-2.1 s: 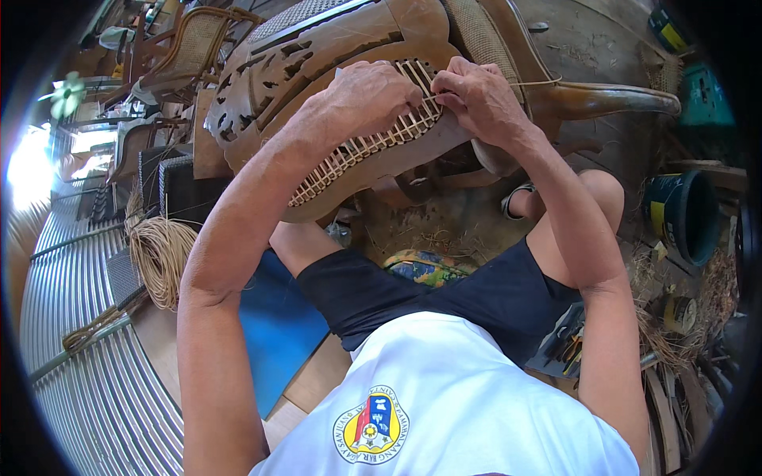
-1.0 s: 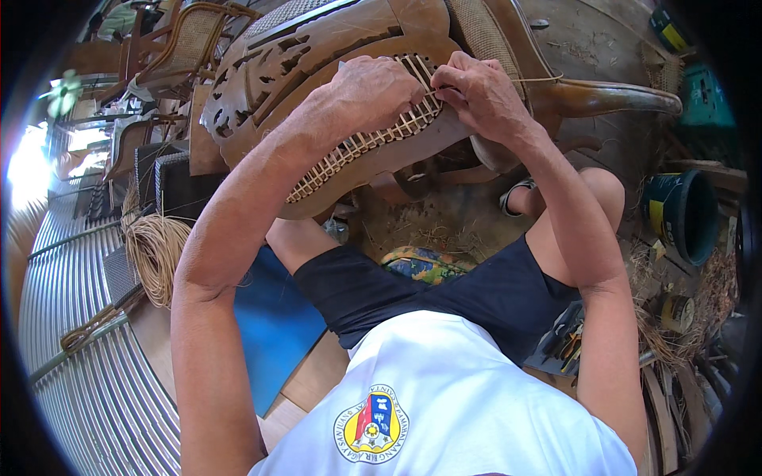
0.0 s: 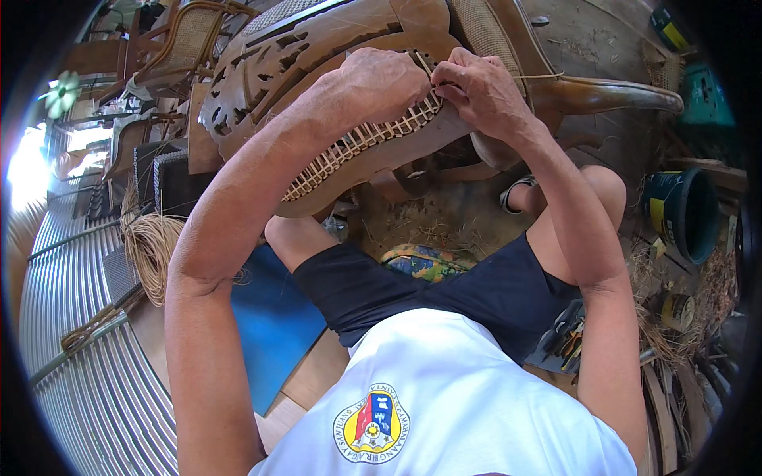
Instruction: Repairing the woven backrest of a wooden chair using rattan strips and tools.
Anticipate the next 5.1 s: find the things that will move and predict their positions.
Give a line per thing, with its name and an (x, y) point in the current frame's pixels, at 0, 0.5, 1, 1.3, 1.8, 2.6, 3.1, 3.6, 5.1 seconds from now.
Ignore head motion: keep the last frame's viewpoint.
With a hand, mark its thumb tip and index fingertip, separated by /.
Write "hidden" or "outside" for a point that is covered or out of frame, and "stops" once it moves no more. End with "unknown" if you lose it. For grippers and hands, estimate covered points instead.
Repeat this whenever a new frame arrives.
flat metal weaving blade: hidden hidden (412, 64) (370, 90) (497, 150) (465, 122) (464, 120) (464, 136) hidden
long thin rattan strip: (433, 88) (432, 88) (418, 87) (419, 90) (419, 90) (417, 91) (413, 91) (419, 97) (432, 91)
left hand: (394, 100)/(401, 96) (390, 94)/(399, 97) (389, 75)/(396, 68) (343, 66)/(359, 63) (427, 134)/(432, 132) (399, 83)/(387, 92) (397, 88)/(390, 95) (404, 98)/(397, 106) (420, 138)/(418, 129)
right hand: (437, 86)/(430, 80) (434, 87)/(427, 80) (429, 81)/(422, 62) (435, 111)/(420, 64) (494, 138)/(489, 130) (444, 112)/(438, 102) (442, 111)/(437, 101) (438, 125)/(432, 113) (435, 117)/(422, 93)

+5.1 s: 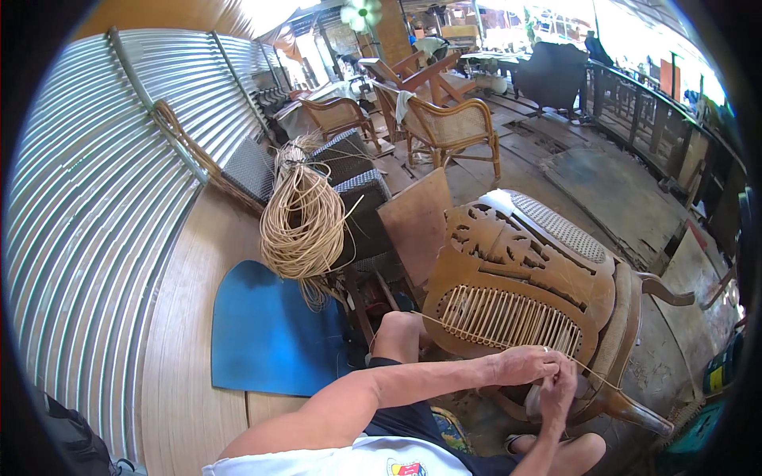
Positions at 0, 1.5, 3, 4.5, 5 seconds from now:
flat metal weaving blade: hidden (545, 347) (547, 350) (531, 327) (538, 349)
long thin rattan strip: (571, 361) (562, 351) (556, 354) (572, 339) (562, 351)
left hand: (544, 376)/(548, 372) (535, 353)/(538, 347) (549, 351)/(537, 345) (523, 329)/(516, 330) (533, 347)/(524, 346)
right hand: (553, 371)/(561, 355) (567, 355)/(570, 356) (563, 361)/(565, 361) (578, 348)/(578, 347) (568, 354)/(568, 353)

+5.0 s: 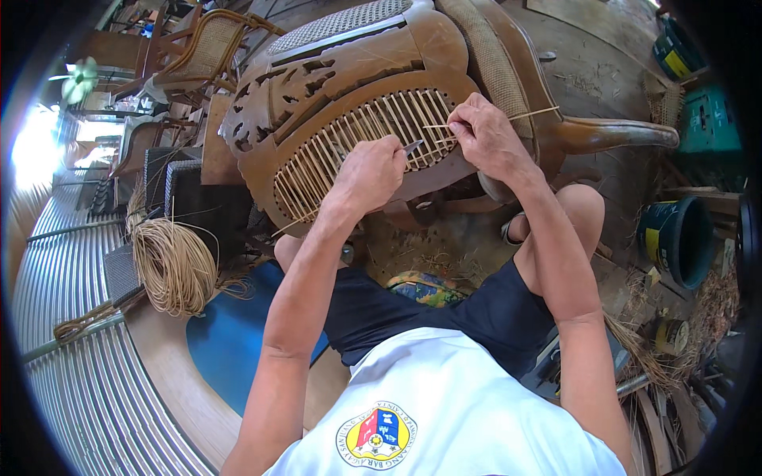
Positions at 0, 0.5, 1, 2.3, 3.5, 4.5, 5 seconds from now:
flat metal weaving blade: (411, 148) (413, 130) hidden hidden (416, 139) (320, 200) (391, 153)
long thin rattan strip: (443, 126) (441, 115) (440, 115) (444, 115) (436, 133) (423, 147) (448, 137)
left hand: (401, 151)/(395, 158) (411, 135)/(412, 126) (409, 134)/(414, 131) (404, 130)/(401, 132) (414, 144)/(404, 146) (322, 200)/(313, 215) (388, 159)/(377, 159)
right hand: (452, 123)/(452, 122) (454, 112)/(456, 112) (452, 112)/(453, 111) (453, 112)/(452, 111) (447, 131)/(454, 130) (444, 139)/(440, 133) (467, 132)/(483, 130)

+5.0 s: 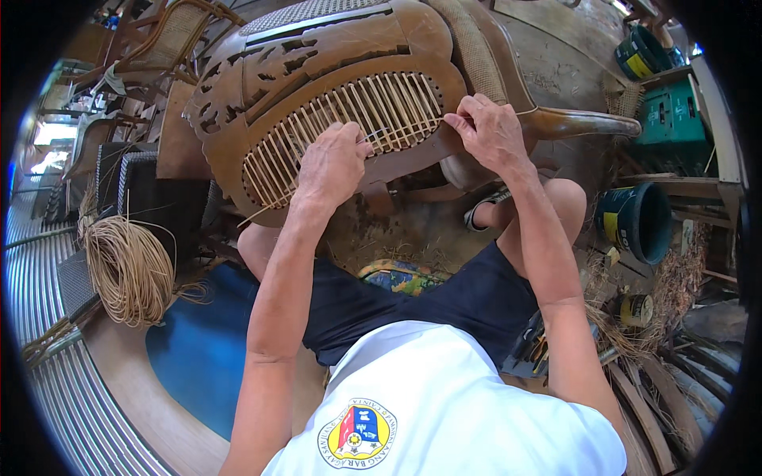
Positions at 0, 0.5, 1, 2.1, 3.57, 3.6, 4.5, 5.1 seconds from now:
flat metal weaving blade: (370, 137) (393, 137) (328, 168) (249, 206) (400, 140) (401, 136) (415, 127) (415, 123)
long thin rattan strip: (426, 124) (424, 129) (412, 134) (373, 148) (482, 112) (484, 110) stops
left hand: (368, 143)/(355, 144) (391, 141)/(378, 149) (324, 172)/(312, 186) (261, 207)/(258, 220) (402, 150)/(393, 130) (400, 146)/(392, 130) (407, 145)/(404, 122) (394, 136)/(400, 125)
right hand: (446, 119)/(462, 117) (444, 122)/(467, 125) (448, 121)/(464, 124) (494, 107)/(512, 117) (426, 156)/(419, 130) (426, 155)/(418, 129) (441, 149)/(422, 121) (435, 153)/(417, 124)

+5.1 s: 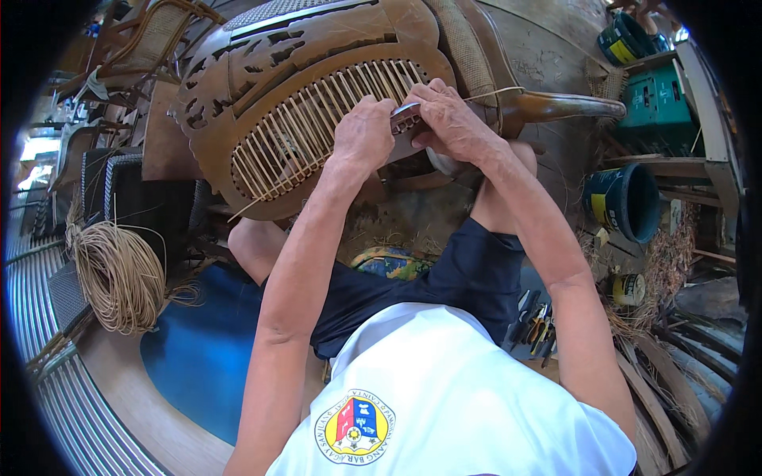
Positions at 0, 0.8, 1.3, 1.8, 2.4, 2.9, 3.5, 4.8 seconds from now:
flat metal weaving blade: (404, 109) (378, 121) (377, 120) (345, 140) (340, 155) (246, 198) (170, 244) (228, 296)
long thin rattan strip: (476, 96) (397, 119) (465, 99) (386, 126) (383, 127) (373, 129) stops
blue sponge: hidden hidden hidden hidden hidden (510, 223) (510, 223) (558, 114)
left hand: (384, 123)/(390, 112) (369, 128)/(360, 126) (372, 125)/(373, 120) (352, 147)/(341, 153) (342, 157)/(330, 162) (224, 243)/(226, 244) (177, 221)/(176, 237) (241, 280)/(245, 286)
right hand: (424, 139)/(407, 111) (410, 145)/(405, 117) (401, 123)/(395, 116) (412, 119)/(404, 107) (410, 121)/(410, 116) (604, 210)/(607, 204) (532, 262)/(548, 258) (558, 128)/(570, 106)

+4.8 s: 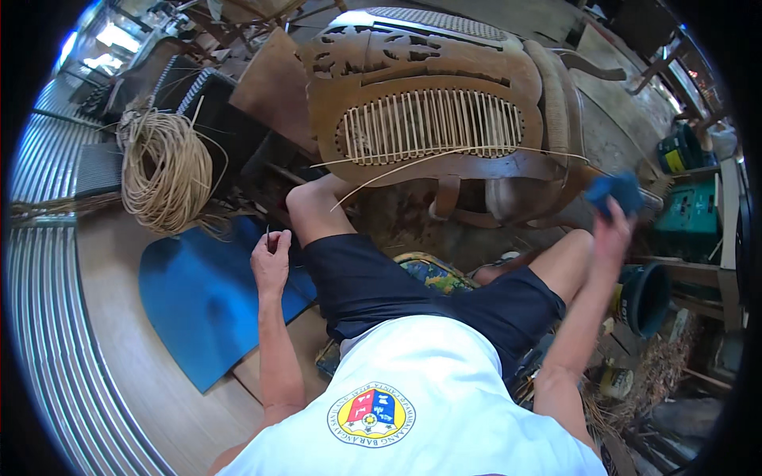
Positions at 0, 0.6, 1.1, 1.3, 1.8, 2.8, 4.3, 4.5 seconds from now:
flat metal weaving blade: (269, 238) (298, 239) (298, 239) (298, 242) (300, 240) (301, 244) hidden (388, 177)
long thin rattan strip: (446, 151) (446, 151) (446, 151) (446, 151) (446, 151) (446, 151) (484, 149) (524, 151)
blue sponge: (613, 194) (489, 123) (511, 138) (372, 143) (484, 110) (378, 49) (411, 34) (411, 34)
left hand: (290, 229)/(289, 238) (313, 233)/(309, 241) (311, 230)/(308, 244) (313, 232)/(310, 246) (313, 230)/(312, 244) (309, 229)/(315, 241) (278, 207)/(282, 209) (395, 184)/(396, 180)
right hand: (609, 206)/(624, 192) (478, 139)/(513, 112) (506, 159)/(524, 144) (392, 167)/(391, 141) (489, 108)/(495, 102) (382, 39)/(399, 31) (468, 136)/(458, 135) (612, 140)/(603, 126)

